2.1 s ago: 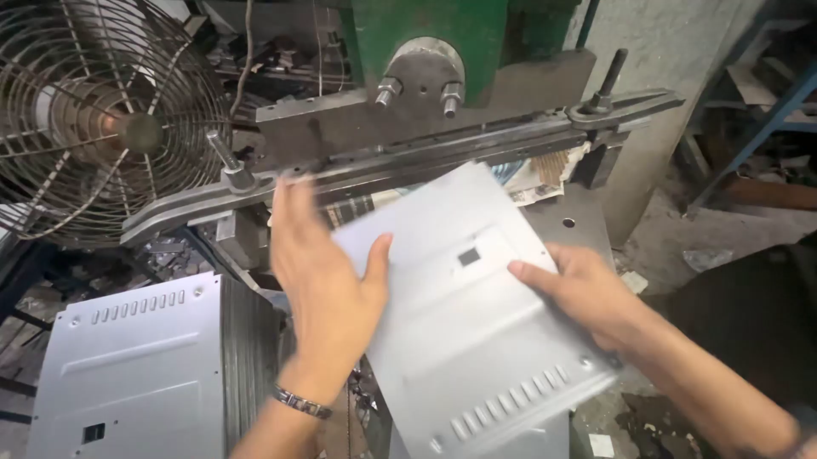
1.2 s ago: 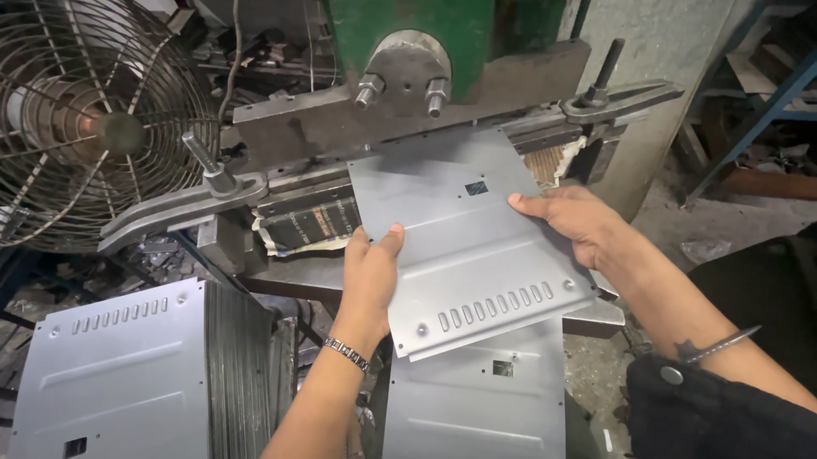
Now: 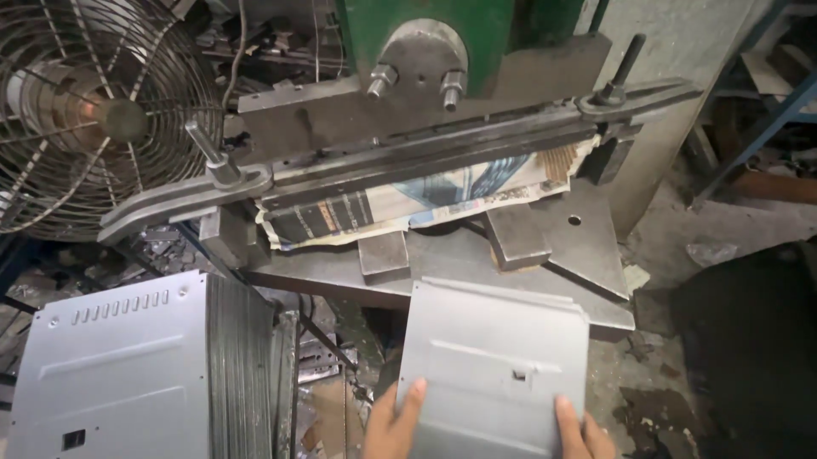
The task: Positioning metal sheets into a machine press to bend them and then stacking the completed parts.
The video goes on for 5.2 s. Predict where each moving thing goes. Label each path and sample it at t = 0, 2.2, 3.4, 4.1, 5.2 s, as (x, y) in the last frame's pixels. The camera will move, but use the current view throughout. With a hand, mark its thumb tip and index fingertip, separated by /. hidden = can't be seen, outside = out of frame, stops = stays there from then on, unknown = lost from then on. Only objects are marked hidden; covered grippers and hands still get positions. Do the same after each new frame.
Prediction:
gray vented metal sheet: (492, 389) (489, 423) stops
gray vented metal sheet: (112, 388) (130, 413) (478, 248) (463, 251) (467, 243)
left hand: (416, 383)/(422, 376) outside/(90, 429) (403, 238)/(412, 238) (429, 286)/(423, 274) (384, 209)/(402, 218)
right hand: (560, 397)/(566, 392) (662, 363)/(569, 225) (531, 208)/(533, 220) (527, 204)/(566, 161) (514, 179)/(508, 199)

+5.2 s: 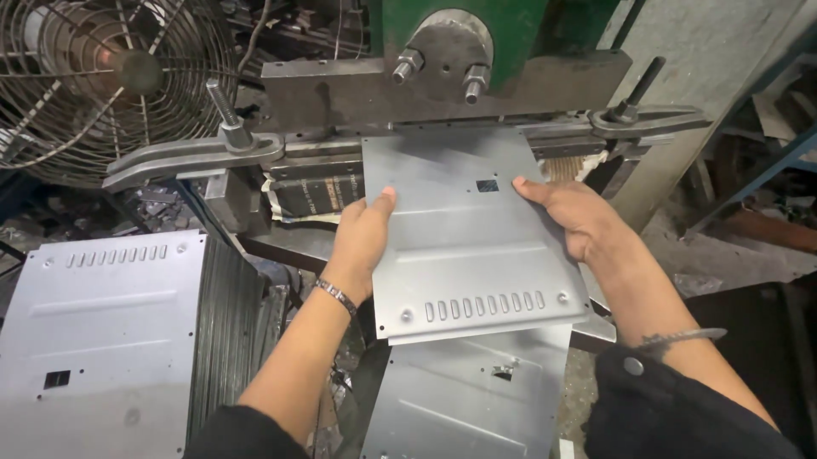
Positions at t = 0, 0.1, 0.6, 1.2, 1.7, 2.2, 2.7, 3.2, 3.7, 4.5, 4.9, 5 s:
gray vented metal sheet: (470, 232) (473, 235) (472, 231) (474, 251) (481, 369) (464, 356) (451, 365) (459, 394) stops
gray vented metal sheet: (102, 344) (102, 344) (102, 344) (102, 344) (102, 344) (102, 344) (102, 344) (122, 342) (129, 450) (480, 228) (481, 231) (481, 235)
left hand: (391, 192)/(406, 205) (391, 191)/(408, 202) (392, 190)/(405, 206) (388, 233)/(384, 211) (396, 352)/(407, 371) (401, 348)/(407, 354) (381, 346)/(378, 348) (28, 356)/outside outside (407, 213)/(420, 226) stops
right hand: (518, 181)/(510, 200) (519, 180)/(510, 195) (516, 177)/(510, 195) (545, 229)/(537, 236) (529, 393)/(538, 388) (516, 366)/(521, 365) (510, 371)/(522, 365) unknown

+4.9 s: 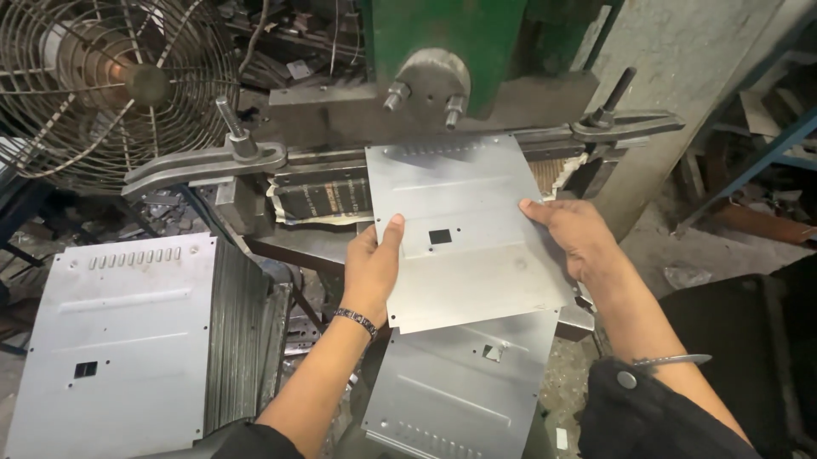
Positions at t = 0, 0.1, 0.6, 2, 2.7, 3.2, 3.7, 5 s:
gray vented metal sheet: (467, 231) (466, 234) (427, 286) (456, 224) (443, 274) (464, 354) (418, 390) (418, 390)
gray vented metal sheet: (123, 337) (123, 337) (123, 337) (123, 337) (123, 337) (123, 337) (123, 337) (139, 366)
left hand: (398, 219)/(410, 229) (396, 221)/(409, 229) (396, 310)/(394, 282) (397, 213)/(406, 213) (389, 285)/(385, 266) (397, 345)/(394, 371) (305, 304)/(306, 304) (181, 361)/(106, 365)
right hand: (524, 203)/(525, 213) (523, 206)/(524, 217) (453, 271)/(444, 194) (502, 192)/(506, 202) (517, 285)/(532, 281) (524, 370)/(513, 380) (561, 371)/(566, 374) (296, 351)/(290, 352)

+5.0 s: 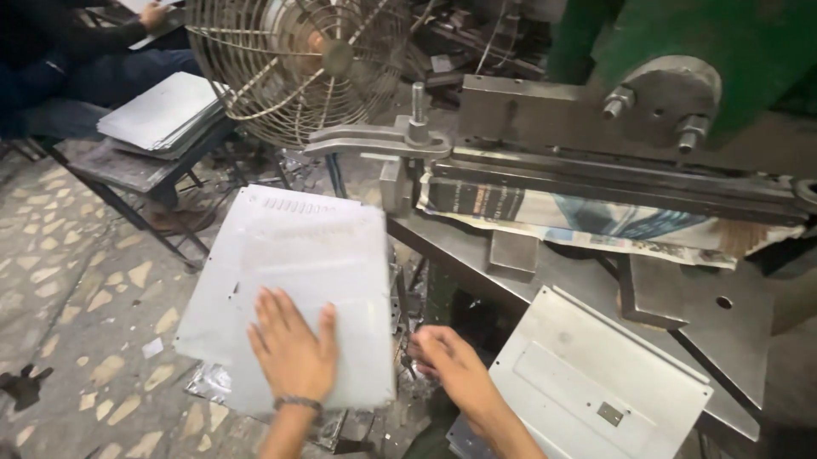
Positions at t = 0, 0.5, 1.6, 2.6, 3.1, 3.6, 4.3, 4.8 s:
gray vented metal sheet: (314, 306) (521, 328) (656, 275) (628, 381) (646, 273) (651, 266) (641, 268) (600, 427)
left hand: (327, 309)/(272, 291) (454, 292)/(422, 265) (584, 223)/(588, 225) (556, 330)/(568, 303) (567, 230)/(552, 228) (568, 218)/(567, 225) (554, 225)/(552, 225) (509, 384)/(491, 359)
right hand: (428, 337)/(417, 335) (587, 325)/(568, 333) (726, 259)/(713, 280) (629, 367)/(656, 336) (720, 252)/(691, 266) (718, 241)/(692, 260) (712, 244)/(699, 255) outside

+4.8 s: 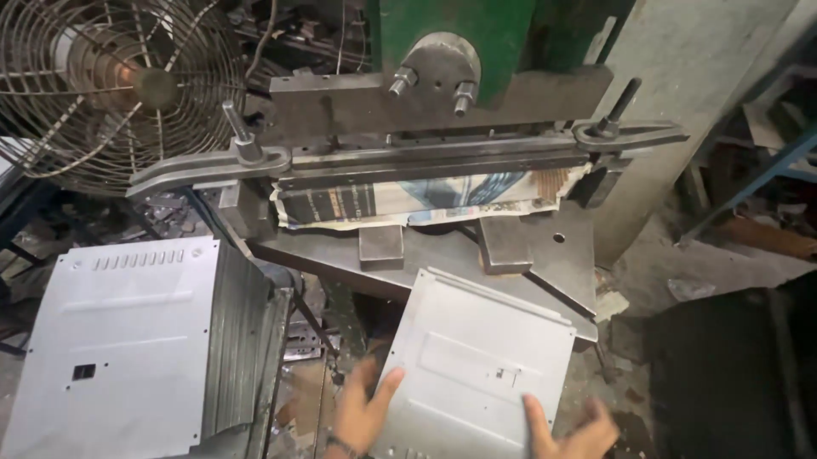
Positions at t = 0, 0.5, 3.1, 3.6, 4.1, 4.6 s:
gray vented metal sheet: (472, 380) (459, 378) hidden hidden hidden (443, 371)
gray vented metal sheet: (120, 342) (120, 342) (167, 420) (127, 366) (158, 378) (143, 365)
left hand: (396, 371)/(379, 353) (384, 367)/(393, 391) outside outside/(32, 400) (64, 377)/(7, 388) (58, 370)/(20, 396)
right hand: (529, 395)/(584, 391) (523, 367)/(516, 380) unknown

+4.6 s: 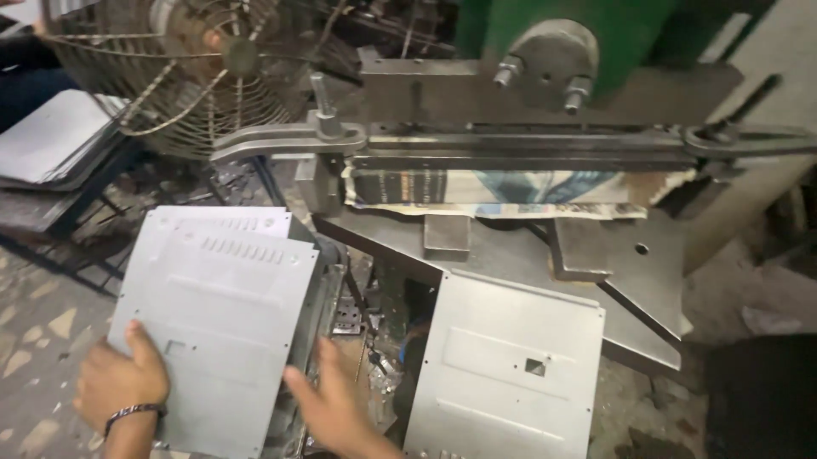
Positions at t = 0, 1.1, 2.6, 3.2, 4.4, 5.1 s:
gray vented metal sheet: (211, 334) (202, 315) stops
left hand: (137, 329)/(103, 348) (116, 313)/(117, 334) (113, 319)/(116, 335) (115, 319)/(115, 337) stops
right hand: (292, 374)/(316, 337) (245, 322)/(290, 275) (258, 359)/(267, 347) (270, 354)/(267, 348) (280, 354)/(275, 344) (285, 350)/(277, 345)

